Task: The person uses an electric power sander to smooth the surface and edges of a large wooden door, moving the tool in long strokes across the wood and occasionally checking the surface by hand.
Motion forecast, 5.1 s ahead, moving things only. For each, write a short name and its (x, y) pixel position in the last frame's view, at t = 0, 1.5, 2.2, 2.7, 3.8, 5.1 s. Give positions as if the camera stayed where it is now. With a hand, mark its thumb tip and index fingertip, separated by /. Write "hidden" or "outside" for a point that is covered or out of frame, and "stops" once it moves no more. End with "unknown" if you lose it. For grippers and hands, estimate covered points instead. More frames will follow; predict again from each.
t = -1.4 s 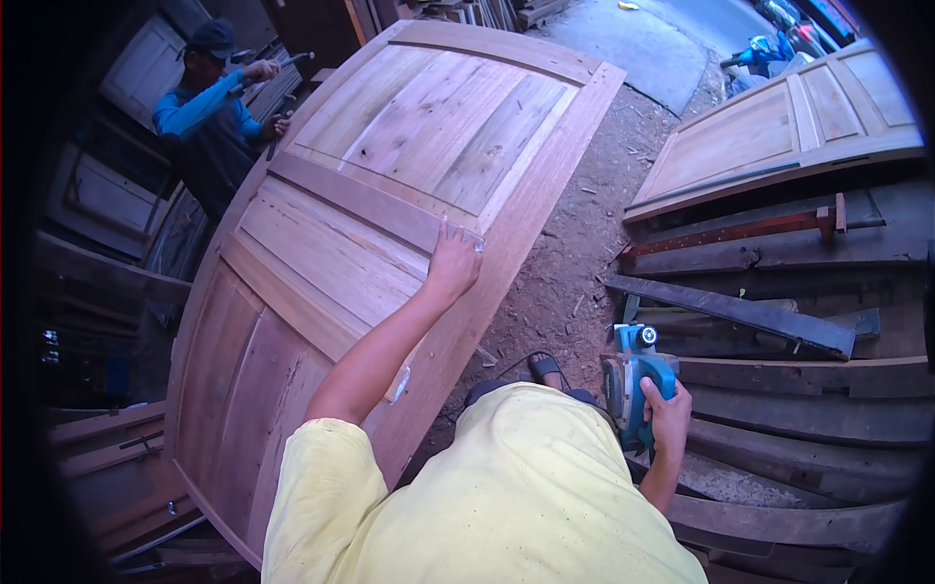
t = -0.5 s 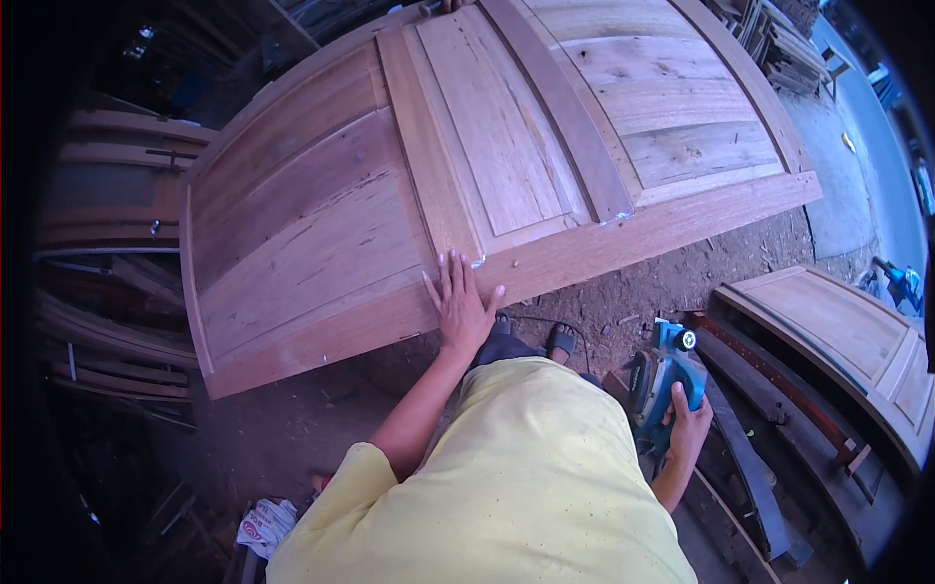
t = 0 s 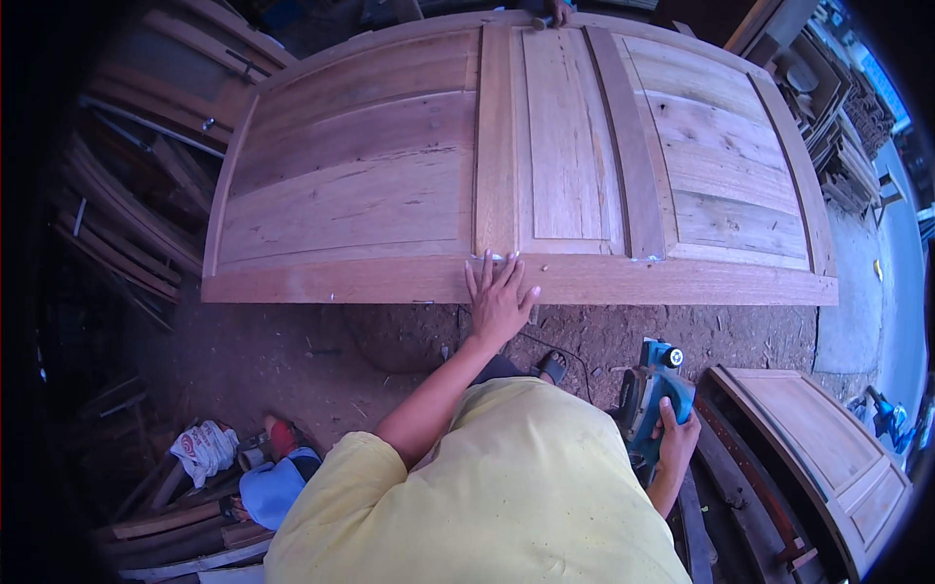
teal electric planer: (653, 403) (492, 274) (508, 291) (505, 168) (503, 169) (512, 48)
black power cord: (562, 352) hidden hidden (577, 311) (589, 330) (481, 242)
left hand: (535, 291)/(511, 259) (374, 209)/(346, 188) (374, 208)/(342, 188) (368, 211)/(340, 191) (510, 340)/(511, 346) (356, 263)/(337, 250)
right hand: (666, 397)/(665, 407) (497, 290)/(521, 267) (515, 306)/(536, 284) (515, 163)/(526, 151) (516, 167)/(526, 149) (515, 31)/(527, 30)

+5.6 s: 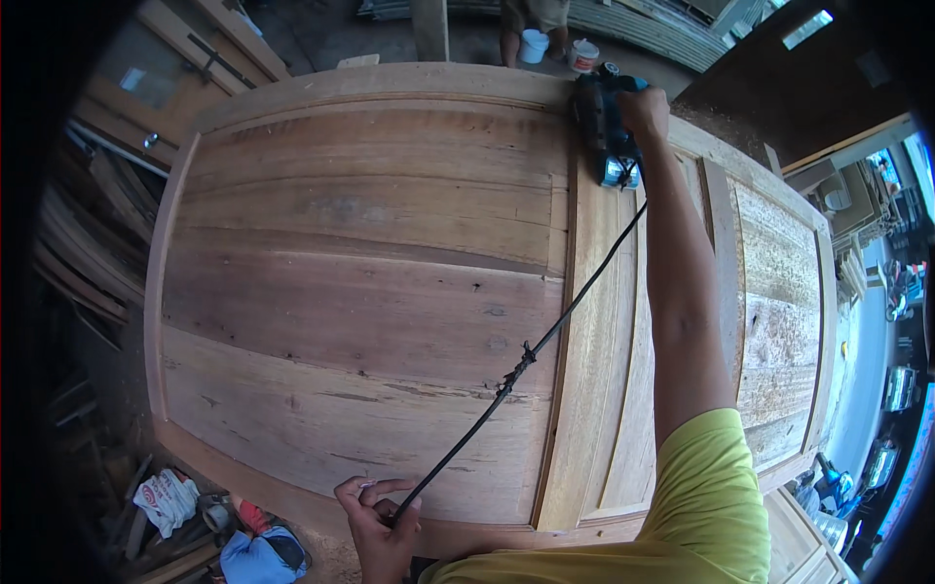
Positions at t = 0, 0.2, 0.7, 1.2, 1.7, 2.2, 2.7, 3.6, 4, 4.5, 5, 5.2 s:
teal electric planer: (608, 124) (607, 104) (653, 409) (546, 568) (552, 537) (565, 486) (578, 389) (601, 201) (603, 149) (599, 110) (667, 479) outside
black power cord: (517, 371) (535, 337) (470, 555) outside outside (446, 562) (434, 520) (506, 459) (529, 398) (526, 340) (507, 572) outside
left hand: (416, 501)/(371, 481) (436, 497)/(392, 468) (278, 524)/(239, 506) (281, 552)/(244, 529) (286, 558)/(252, 537) (298, 531)/(266, 507) (291, 511)/(259, 479) (331, 492)/(302, 439) (379, 467)/(347, 415) (418, 470)/(386, 425) (376, 546)/(371, 524) (429, 561)/(444, 549)
right hand: (621, 96)/(632, 102) (619, 78)/(631, 85) (668, 406)/(676, 395) outside/(578, 567) (562, 554)/(587, 531) (579, 498)/(599, 471) (594, 391)/(611, 362) (620, 184)/(631, 184) (613, 121)/(628, 131) (605, 82)/(617, 94) (683, 473)/(686, 479) outside

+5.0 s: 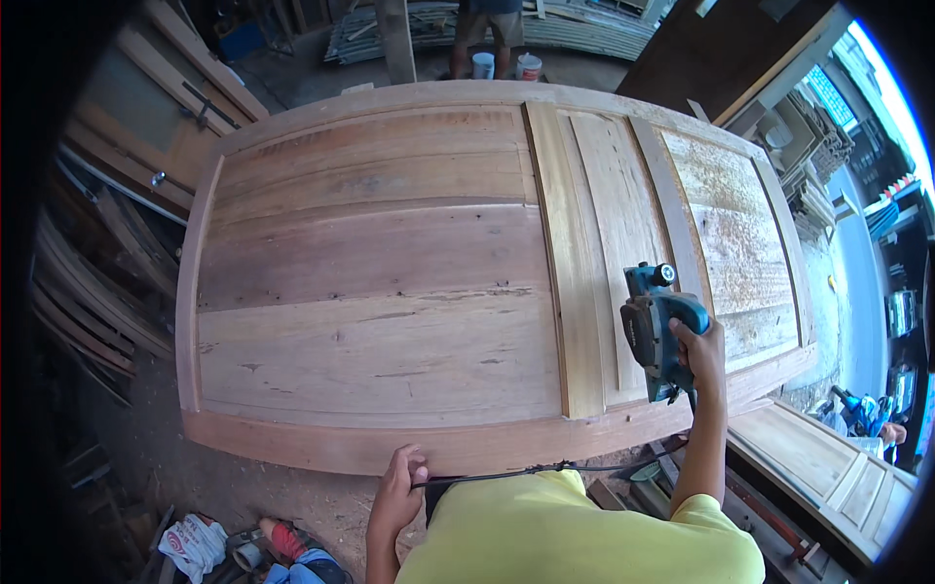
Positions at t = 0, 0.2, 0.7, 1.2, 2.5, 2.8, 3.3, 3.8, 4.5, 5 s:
teal electric planer: (662, 330) (687, 467) (671, 555) (715, 475) (705, 349) (701, 314) (685, 232) (653, 151) (696, 214) (711, 419)
black power cord: (552, 467) (577, 520) (586, 518) (639, 503) (620, 468) (634, 444) (681, 390) (677, 294) (660, 360) (683, 479)
left hand: (423, 465)/(415, 444) (477, 468)/(489, 444) (563, 445)/(583, 418) (571, 451)/(582, 425) (522, 474)/(487, 458) (529, 454)/(496, 434) (597, 427)/(561, 407) (638, 367)/(609, 358) (574, 407)/(536, 398) (589, 424)/(567, 397)
right hand: (672, 318)/(678, 327) (701, 461)/(702, 471) (684, 554)/(683, 556) (713, 484)/(722, 482) (717, 355)/(722, 336) (714, 315)/(716, 299) (696, 224)/(696, 213) (663, 134)/(667, 132) (704, 203)/(705, 200) (719, 430)/(729, 407)

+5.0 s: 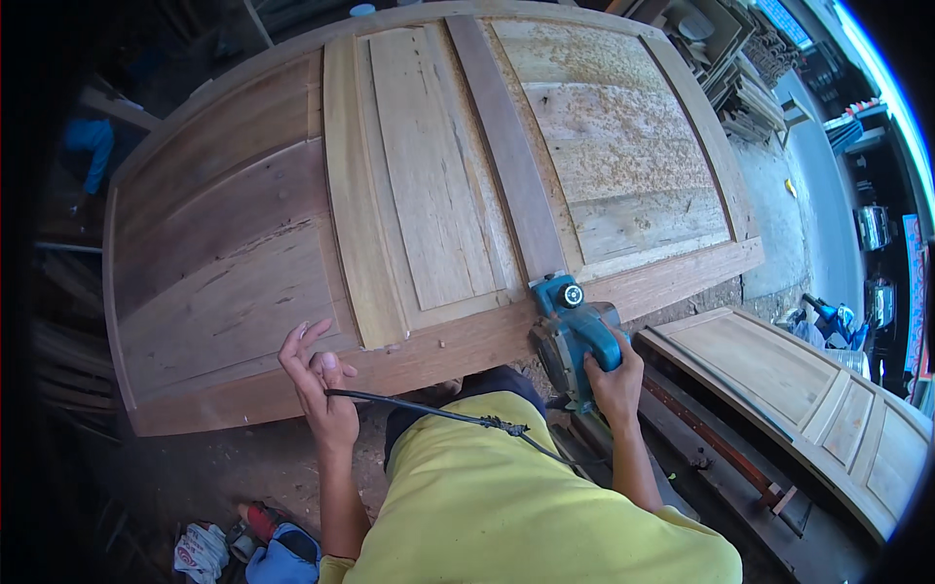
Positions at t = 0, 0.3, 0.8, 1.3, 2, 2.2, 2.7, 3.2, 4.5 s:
teal electric planer: (576, 339) (562, 342) (557, 309) (548, 271) (528, 171) (523, 145) (507, 102) (482, 59) (666, 276)
black power cord: (500, 425) (488, 438) (484, 427) (465, 399) (459, 326) (454, 310) (448, 257) (450, 202) (546, 362)
left hand: (322, 353)/(301, 324) (324, 386)/(301, 358) (320, 402)/(298, 378) (323, 387)/(304, 363) (314, 384)/(299, 365) (316, 381)/(300, 364) (325, 342)/(313, 326) (355, 302)/(336, 287) (505, 350)/(520, 314)
right hand: (589, 354)/(603, 321) (578, 357)/(589, 323) (575, 325)/(585, 293) (571, 279)/(577, 252) (540, 153)/(550, 143) (531, 127)/(542, 120) (513, 83)/(524, 80) (485, 37)/(498, 36) (681, 262)/(689, 271)

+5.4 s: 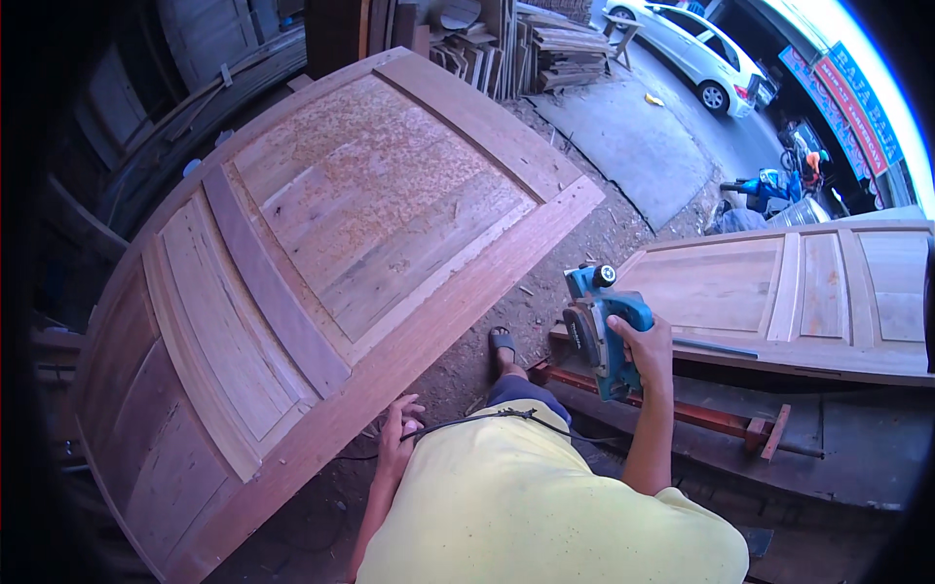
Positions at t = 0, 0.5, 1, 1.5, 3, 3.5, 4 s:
teal electric planer: (605, 330) (581, 227) (564, 211) (530, 182) (412, 88) (394, 78) (391, 105)
black power cord: (511, 413) (540, 333) (541, 308) (519, 282) (442, 155) (437, 153) (437, 225)
left hand: (415, 420)/(412, 397) (467, 371)/(465, 355) (469, 352)/(460, 337) (449, 330)/(443, 314) (446, 204)/(456, 206) (447, 209)/(447, 211) (439, 296)/(436, 289)
right hand: (611, 319)/(621, 326) (593, 220)/(597, 217) (580, 208)/(578, 191) (545, 175)/(544, 161) (409, 75)/(414, 72) (389, 63)/(398, 60) (384, 93)/(391, 95)

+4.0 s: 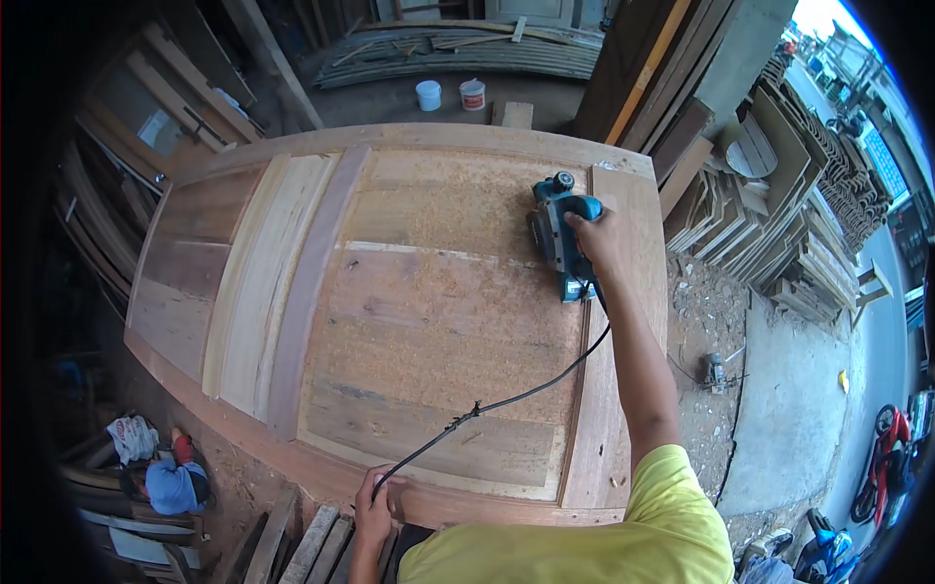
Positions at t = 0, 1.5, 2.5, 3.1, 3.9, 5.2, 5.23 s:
teal electric planer: (565, 234) (538, 197) (542, 189) (612, 479) (583, 491) (612, 232) (612, 227)
black power cord: (466, 416) (427, 405) (439, 389) (480, 535) (464, 532) (502, 371) (504, 365)
left hand: (381, 479)/(392, 469) (378, 466)/(379, 459) (386, 463)/(384, 451) (379, 514)/(383, 503) (370, 520)/(373, 507) (391, 450)/(421, 459) (395, 442)/(424, 451)
right hand: (566, 214)/(577, 219) (585, 181)/(596, 165) (520, 149)/(549, 162) (620, 480)/(632, 482) (596, 504)/(620, 486) (625, 208)/(642, 198) (625, 204)/(641, 193)

